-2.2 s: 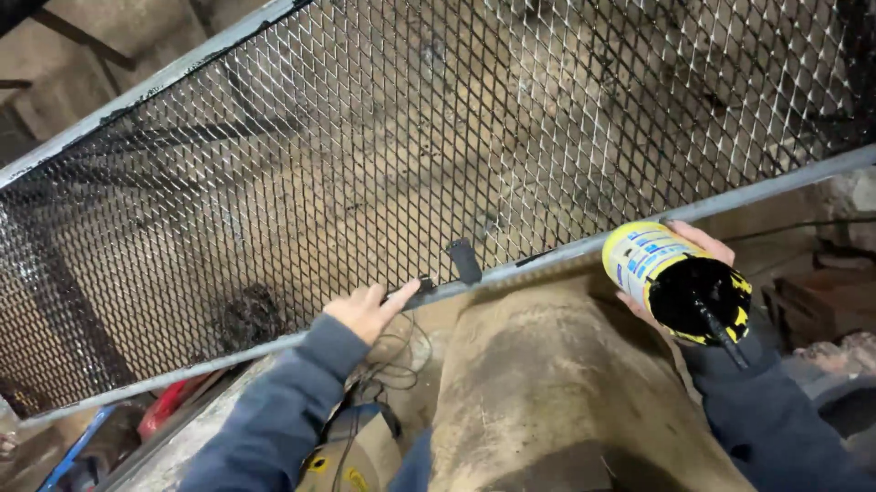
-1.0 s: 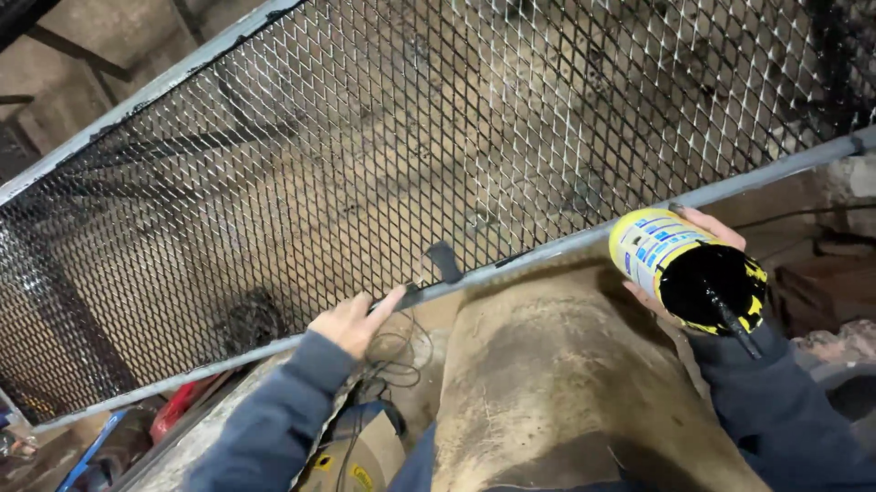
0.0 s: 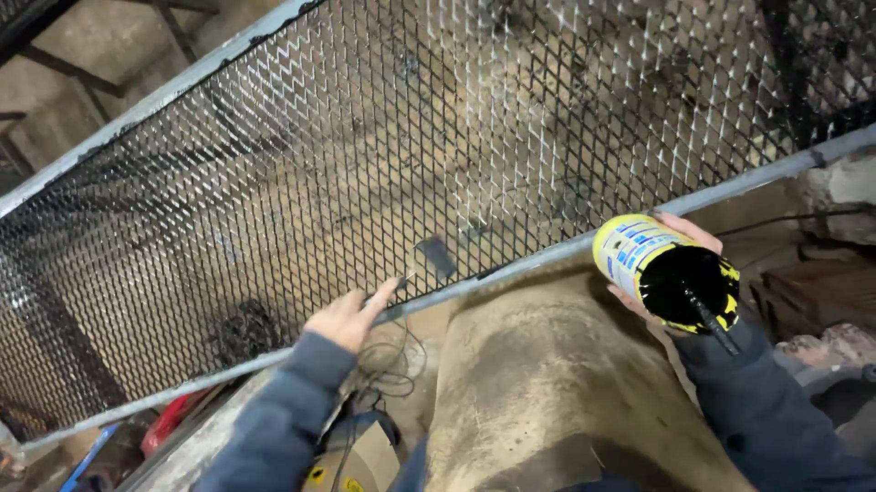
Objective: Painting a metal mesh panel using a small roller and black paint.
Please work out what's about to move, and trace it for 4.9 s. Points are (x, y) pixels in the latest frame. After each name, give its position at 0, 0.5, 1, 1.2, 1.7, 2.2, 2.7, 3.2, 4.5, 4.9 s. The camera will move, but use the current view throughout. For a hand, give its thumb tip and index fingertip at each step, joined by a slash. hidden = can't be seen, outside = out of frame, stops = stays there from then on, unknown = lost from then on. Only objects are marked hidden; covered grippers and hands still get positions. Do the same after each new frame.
small paint roller: (405, 279) (396, 268) (362, 295) (395, 268) (344, 305) (433, 265) (535, 217) (539, 173) (537, 155) (538, 154)
yellow can of black paint: (665, 272) (660, 268) (668, 237) (668, 183) (575, 149) (555, 160) stops
black-handled paintbrush: (709, 318) (703, 311) (696, 273) (698, 220) (601, 176) (609, 203) (640, 179) (629, 168) (625, 159) (623, 158)
left hand: (367, 316)/(393, 280) (351, 310)/(380, 273) (326, 343)/(348, 298) (359, 317)/(380, 273) (341, 355)/(329, 323) (405, 323)/(396, 292) (495, 291)/(502, 239) (519, 227)/(522, 184) (527, 203)/(528, 165) (530, 200)/(528, 167)
right hand: (610, 289)/(668, 216) (607, 287)/(663, 212) (623, 257)/(674, 196) (623, 217)/(647, 169) (553, 194)/(578, 122) (602, 218)/(606, 194) (646, 193)/(655, 163) (638, 182)/(641, 151) (634, 177)/(637, 146) (634, 174)/(635, 147)

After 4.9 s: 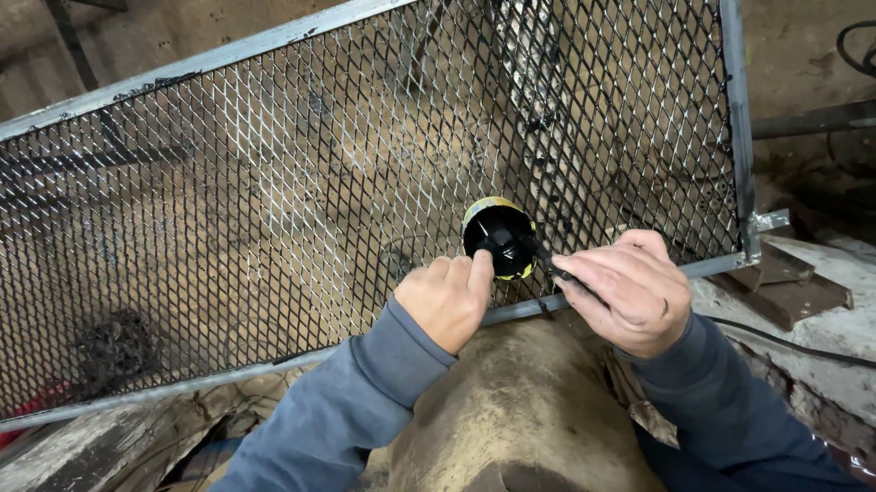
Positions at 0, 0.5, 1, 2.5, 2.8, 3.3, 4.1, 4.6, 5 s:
small paint roller: (487, 243) (487, 245) (489, 243) (487, 240) (486, 239) (489, 241) (484, 239) (469, 258) (398, 312)
black-handled paintbrush: (554, 264) (553, 268) (551, 268) (551, 267) (551, 262) (547, 267) (549, 265) (595, 247) (559, 234)
left hand: (476, 281)/(477, 253) (477, 281)/(478, 255) (478, 280)/(480, 252) (473, 275)/(476, 248) (473, 277)/(476, 248) (477, 279)/(482, 248) (474, 272)/(475, 255) (448, 312)/(452, 275) (381, 365)/(364, 349)
right hand: (561, 277)/(563, 259) (568, 284)/(571, 264) (564, 285)/(565, 264) (568, 282)/(568, 262) (562, 277)/(562, 257) (560, 282)/(559, 263) (564, 282)/(565, 263) (621, 266)/(629, 251) (578, 240)/(583, 225)

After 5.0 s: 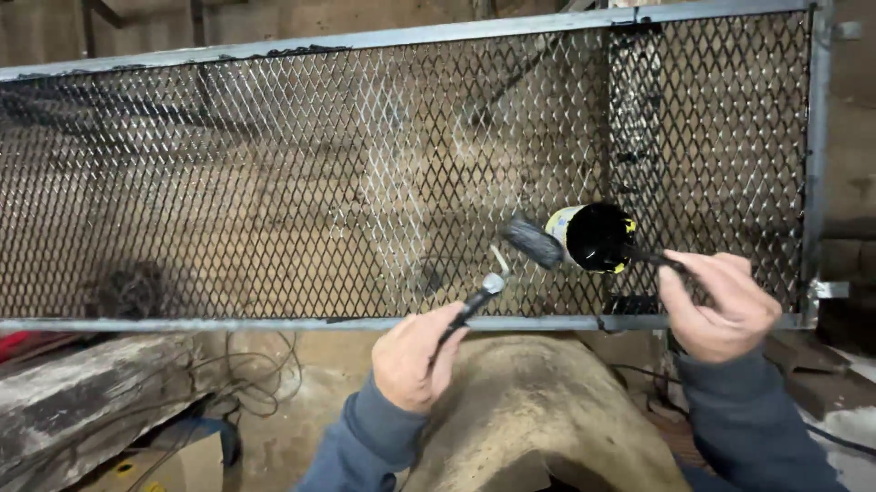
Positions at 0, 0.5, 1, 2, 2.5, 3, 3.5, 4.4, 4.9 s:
small paint roller: (493, 283) (399, 203) (403, 230) (434, 190) (426, 122) (405, 122) (379, 82) (459, 205) (463, 270)
yellow can of black paint: (591, 236) (591, 236) (591, 236) (642, 269) (648, 284) (650, 291) (653, 297) (649, 301) (645, 295)
black-handled paintbrush: (654, 258) (646, 273) (615, 275) (665, 307) (675, 336) (687, 346) (696, 355) (682, 365) (681, 357)
left hand: (460, 329)/(456, 306) (404, 238)/(392, 219) (417, 267)/(400, 247) (446, 226)/(431, 196) (435, 162)/(423, 139) (417, 160)/(403, 138) (383, 115)/(372, 96) (462, 247)/(452, 213) (467, 315)/(459, 280)
right hand: (672, 268)/(682, 254) (635, 272)/(644, 252) (618, 286)/(630, 260) (602, 286)/(642, 233) (600, 299)/(656, 248) (603, 305)/(663, 253) (603, 312)/(668, 259) (600, 316)/(673, 270) (594, 315)/(666, 266)

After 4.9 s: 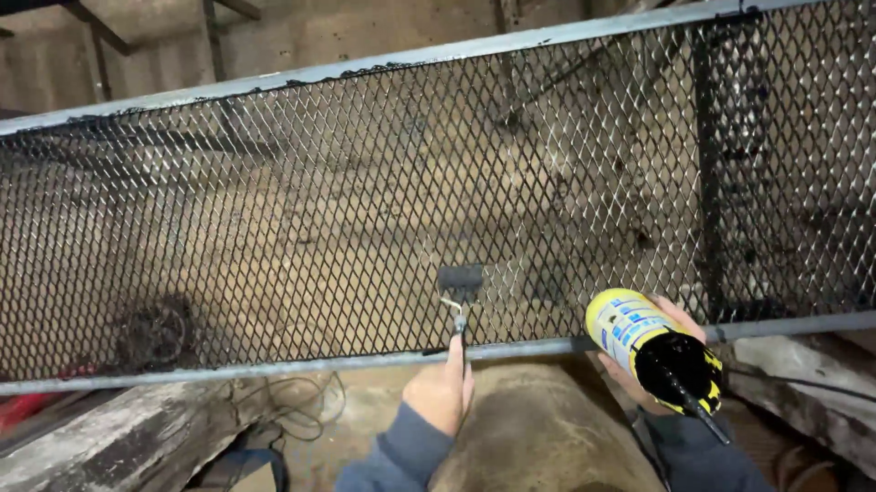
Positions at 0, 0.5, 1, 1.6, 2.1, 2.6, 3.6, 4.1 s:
small paint roller: (458, 321) (434, 166) (445, 237) (376, 111) (413, 76) (458, 46) (450, 169) (457, 217)
yellow can of black paint: (653, 350) (671, 367) (660, 356) (661, 371) (659, 380) (659, 370) (677, 366) (682, 357)
black-handled paintbrush: (697, 407) (712, 428) (708, 414) (696, 434) (688, 449) (687, 440) (716, 431) (728, 413)
left hand: (469, 369)/(456, 334) (430, 208)/(426, 185) (453, 283)/(439, 250) (332, 127)/(356, 111) (369, 80)/(397, 66) (399, 59)/(431, 44) (428, 225)/(435, 177) (463, 258)/(447, 222)
right hand: (601, 361)/(671, 309) (615, 373)/(691, 322) (606, 365)/(679, 311) (605, 375)/(688, 326) (601, 385)/(688, 343) (592, 417)/(666, 377) (636, 372)/(686, 318) (626, 359)/(695, 304)

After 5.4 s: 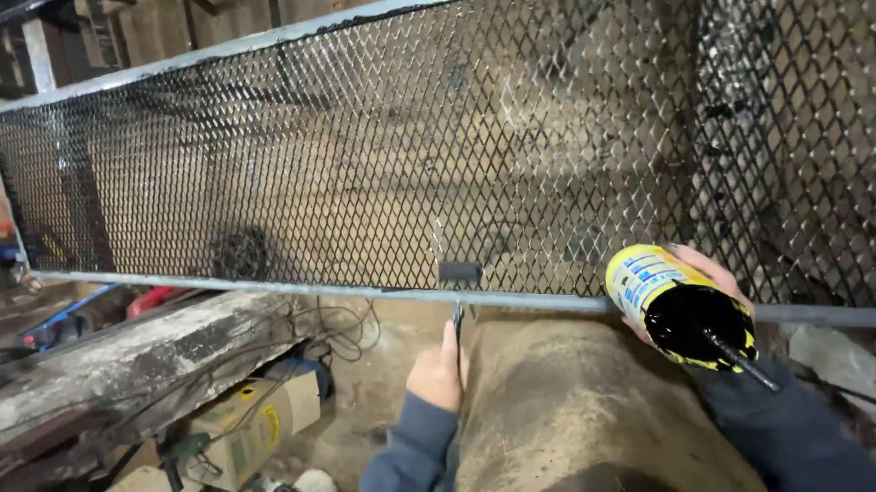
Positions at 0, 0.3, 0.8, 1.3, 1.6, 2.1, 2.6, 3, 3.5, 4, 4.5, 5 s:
small paint roller: (457, 309) (447, 267) (478, 259) (463, 278) (534, 261) (548, 260) (547, 255) (547, 254) (513, 243) (499, 231) (500, 238) (486, 275)
yellow can of black paint: (679, 306) (677, 320) (694, 345) (725, 377) (710, 381) (701, 384) (710, 388) (711, 396) (737, 403) (736, 399) (756, 393) (792, 397)
black-handled paintbrush: (739, 359) (739, 377) (744, 415) (750, 452) (730, 449) (719, 450) (727, 453) (726, 457) (755, 467) (762, 474) (787, 465) (840, 462)
left hand: (461, 355)/(448, 324) (442, 309)/(434, 275) (485, 309)/(466, 271) (409, 298)/(448, 277) (477, 272)/(520, 257) (493, 273)/(538, 253) (498, 270)/(534, 252) (496, 269)/(536, 252) (470, 257)/(507, 240) (454, 248)/(486, 230) (449, 252)/(490, 234) (438, 291)/(473, 271)
right hand: (677, 295)/(682, 257) (690, 267)/(656, 272) (682, 321)/(708, 282) (655, 368)/(754, 327) (760, 336)/(721, 324) (738, 333)/(668, 333) (744, 339)/(683, 337) (750, 351)/(704, 342) (682, 387)/(759, 359) (677, 382)/(761, 350) (687, 380)/(799, 353) (727, 380)/(828, 346)

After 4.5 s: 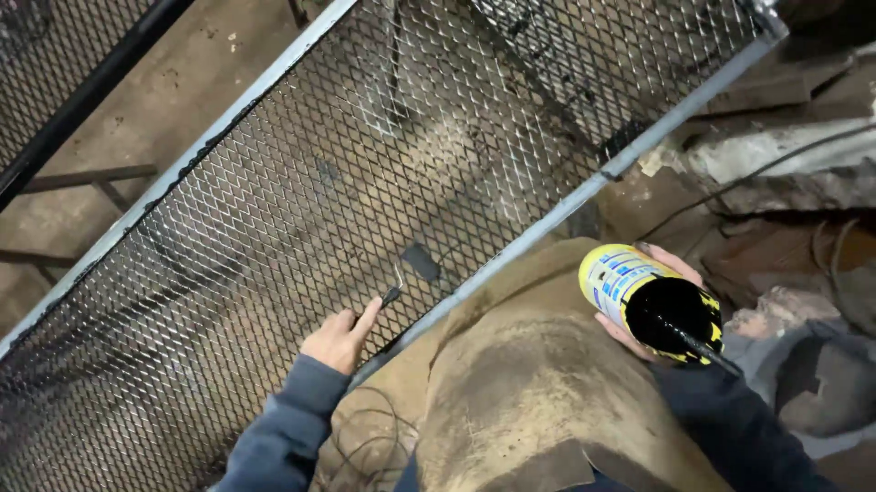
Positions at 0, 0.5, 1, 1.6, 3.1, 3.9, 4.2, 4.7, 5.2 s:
small paint roller: (394, 291) (408, 326) (400, 344) (417, 343) (444, 322) (403, 251) (440, 338) (424, 369) (392, 291)
yellow can of black paint: (650, 302) (670, 291) (673, 290) (667, 303) (629, 280) (626, 284) (629, 279) (623, 278) (630, 279)
black-handled paintbrush: (706, 351) (734, 326) (743, 322) (739, 340) (704, 295) (701, 297) (700, 288) (695, 288) (703, 291)
left hand: (358, 330)/(382, 293) (374, 367)/(393, 331) (369, 385)/(387, 351) (395, 388)/(402, 353) (474, 356)/(440, 330) (428, 298)/(402, 268) (469, 377)/(437, 349) (447, 412)/(423, 375) (417, 334)/(389, 301)
right hand: (599, 322)/(656, 249) (622, 306)/(662, 236) (654, 227)/(626, 236) (622, 338)/(656, 252) (602, 316)/(600, 225) (602, 320)/(595, 236) (600, 314)/(593, 231) (603, 316)/(591, 233) (607, 316)/(600, 229)

